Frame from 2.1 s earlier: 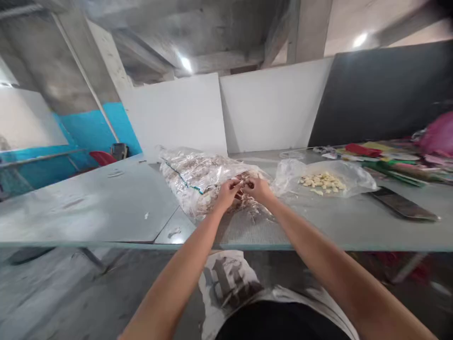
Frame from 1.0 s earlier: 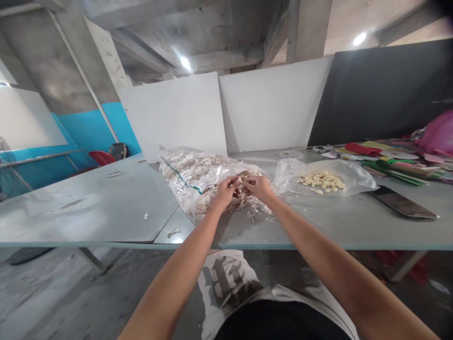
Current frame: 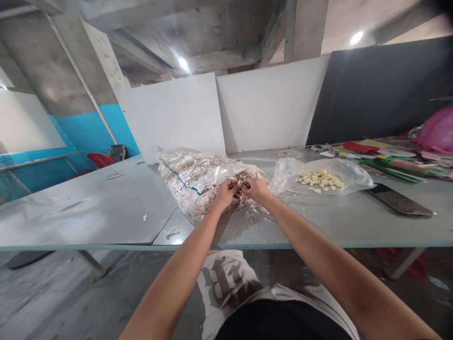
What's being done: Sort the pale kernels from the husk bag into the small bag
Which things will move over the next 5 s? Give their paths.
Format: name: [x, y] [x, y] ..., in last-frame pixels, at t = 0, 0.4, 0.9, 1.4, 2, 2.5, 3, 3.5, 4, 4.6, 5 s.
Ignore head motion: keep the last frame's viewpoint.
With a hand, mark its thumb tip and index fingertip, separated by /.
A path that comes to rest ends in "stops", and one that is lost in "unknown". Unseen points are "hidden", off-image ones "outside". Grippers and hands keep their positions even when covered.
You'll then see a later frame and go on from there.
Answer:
right hand: [244, 187]/[243, 189] [245, 183]/[245, 184] [250, 178]/[247, 178] [245, 179]/[247, 183] [242, 181]/[240, 179] [244, 182]/[241, 183] [246, 184]/[246, 187] [246, 183]/[245, 183] [247, 181]/[246, 183] [253, 176]/[251, 177] [246, 178]/[248, 184]

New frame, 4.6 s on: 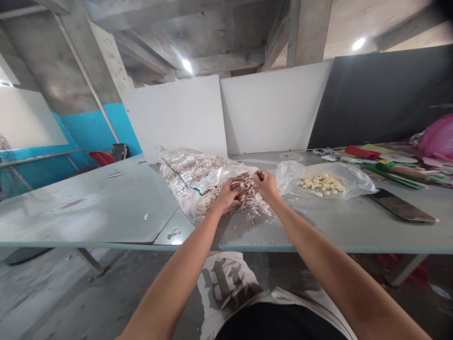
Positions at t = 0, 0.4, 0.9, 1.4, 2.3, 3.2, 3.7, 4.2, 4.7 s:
left hand: [246, 187]/[244, 181] [245, 187]/[243, 179] [243, 183]/[242, 182] [242, 184]/[242, 184] [240, 183]/[241, 184] [243, 184]/[242, 182] [246, 188]/[244, 183] [239, 181]/[240, 178] [241, 183]/[241, 180]
right hand: [255, 178]/[253, 179] [248, 180]/[249, 186] [245, 183]/[242, 183] [244, 187]/[244, 189] [245, 187]/[241, 187] [248, 184]/[246, 186] [255, 179]/[249, 177] [243, 183]/[240, 184] [244, 182]/[243, 188]

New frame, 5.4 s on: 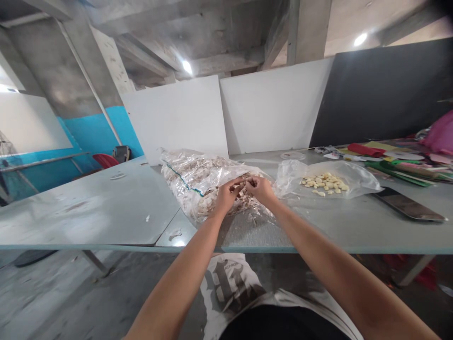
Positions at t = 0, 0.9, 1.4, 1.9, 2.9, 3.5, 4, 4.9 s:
right hand: [248, 184]/[247, 188] [247, 180]/[243, 178] [247, 184]/[246, 187] [254, 184]/[252, 189] [245, 184]/[242, 184] [246, 184]/[242, 185] [247, 185]/[245, 188] [251, 180]/[247, 182]

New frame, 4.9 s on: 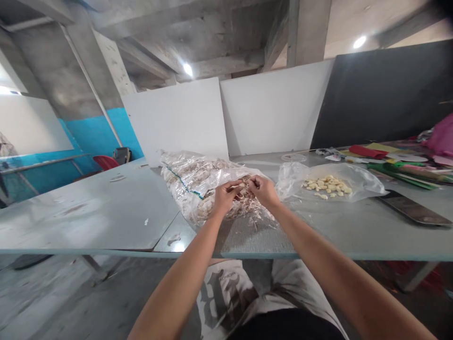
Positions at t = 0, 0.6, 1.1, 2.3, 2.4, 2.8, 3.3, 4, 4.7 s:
pale garlic clove: [241, 186] [240, 184] [239, 179] [258, 225] [263, 228] [271, 242] [269, 243] [274, 248] [271, 243]
left hand: [243, 187]/[242, 182] [241, 185]/[240, 181] [239, 180]/[237, 177] [256, 229]/[264, 221] [259, 234]/[268, 226] [270, 251]/[269, 236] [271, 251]/[268, 238] [275, 258]/[275, 247] [272, 252]/[270, 244]
right hand: [251, 183]/[248, 185] [247, 185]/[243, 184] [258, 181]/[252, 179] [260, 234]/[255, 219] [263, 236]/[256, 224] [279, 248]/[264, 231] [278, 251]/[266, 235] [289, 247]/[279, 251] [285, 244]/[272, 246]

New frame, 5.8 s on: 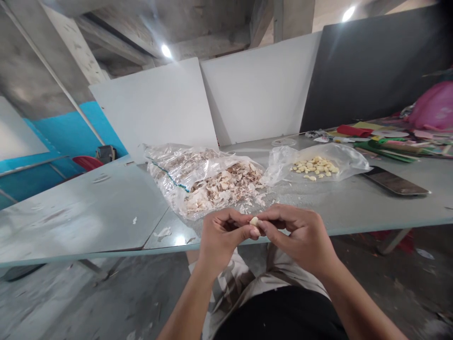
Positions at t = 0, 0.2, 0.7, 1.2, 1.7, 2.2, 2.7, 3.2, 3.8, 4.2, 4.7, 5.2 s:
pale garlic clove: [254, 221] [254, 221] [252, 218] [249, 210] [244, 205] [250, 211] [251, 216] [252, 220] [255, 221] [255, 222] [256, 225] [255, 232]
left hand: [262, 232]/[251, 225] [261, 233]/[249, 224] [259, 227]/[248, 220] [250, 213]/[249, 208] [249, 210]/[246, 200] [253, 218]/[251, 208] [248, 221]/[247, 218] [246, 223]/[248, 226] [249, 225]/[253, 222] [249, 226]/[254, 223] [247, 229]/[254, 227] [253, 240]/[241, 212]
right hand: [264, 224]/[254, 224] [265, 222]/[256, 226] [262, 216]/[250, 218] [258, 208]/[253, 213] [265, 195]/[257, 196] [262, 212]/[250, 211] [266, 207]/[262, 212] [271, 198]/[267, 201] [264, 220]/[251, 222] [266, 223]/[256, 228] [265, 224]/[257, 231] [263, 240]/[258, 233]

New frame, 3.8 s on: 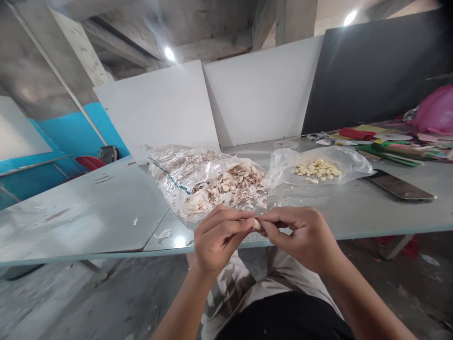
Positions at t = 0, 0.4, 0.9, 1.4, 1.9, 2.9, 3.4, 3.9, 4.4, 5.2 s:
pale garlic clove: [256, 225] [257, 226] [258, 229] [257, 237] [270, 216] hidden hidden hidden hidden hidden
left hand: [250, 228]/[254, 226] [250, 230]/[256, 227] [248, 233]/[255, 231] [255, 244]/[243, 216] [240, 221]/[237, 204] [261, 206]/[267, 205] [253, 206]/[261, 206] [251, 180]/[246, 193] [235, 180]/[239, 190] [234, 179]/[235, 178]
right hand: [265, 224]/[253, 226] [268, 227]/[257, 231] [267, 228]/[259, 235] [265, 244]/[259, 237] [275, 222]/[271, 216] [262, 209]/[288, 242] [259, 206]/[283, 230] [252, 182]/[269, 190] [259, 185]/[262, 185] [236, 175]/[243, 188]

